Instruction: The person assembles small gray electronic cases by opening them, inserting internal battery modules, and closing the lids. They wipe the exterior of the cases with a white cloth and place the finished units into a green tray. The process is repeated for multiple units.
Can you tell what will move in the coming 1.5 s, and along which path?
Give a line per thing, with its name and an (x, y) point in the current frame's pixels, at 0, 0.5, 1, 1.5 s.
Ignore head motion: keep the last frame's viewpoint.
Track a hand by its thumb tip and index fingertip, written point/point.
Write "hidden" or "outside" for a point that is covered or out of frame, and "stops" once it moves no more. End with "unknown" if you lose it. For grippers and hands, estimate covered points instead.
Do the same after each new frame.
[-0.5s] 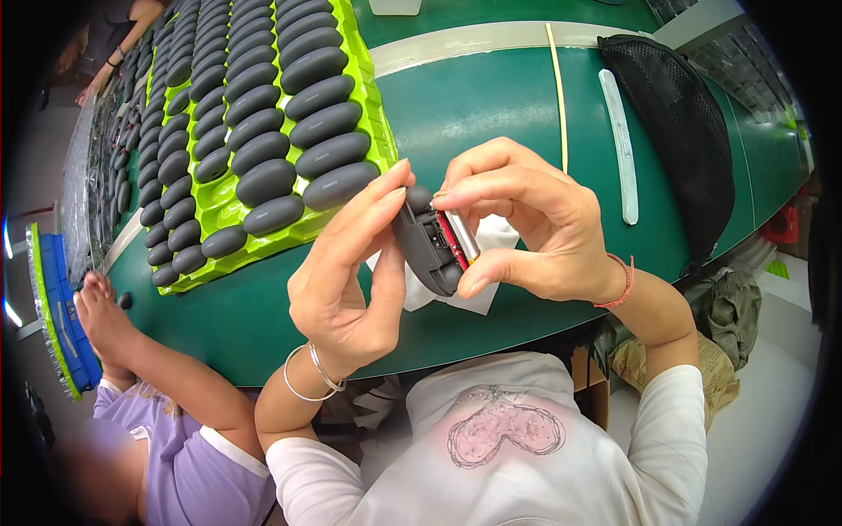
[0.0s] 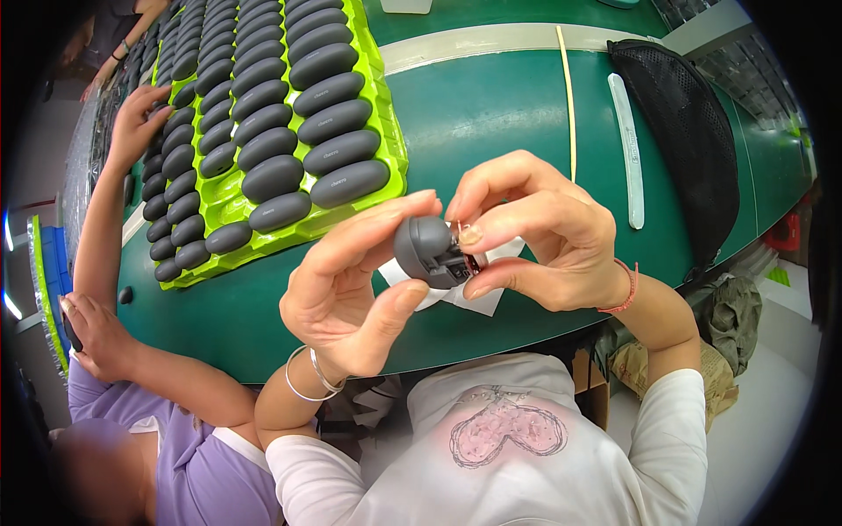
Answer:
left hand: (420, 291)/(390, 212) (426, 286)/(389, 217) (432, 298)/(394, 227) (429, 272)/(391, 197)
right hand: (471, 297)/(468, 245) (466, 284)/(465, 246) (473, 299)/(474, 256) (475, 282)/(467, 225)

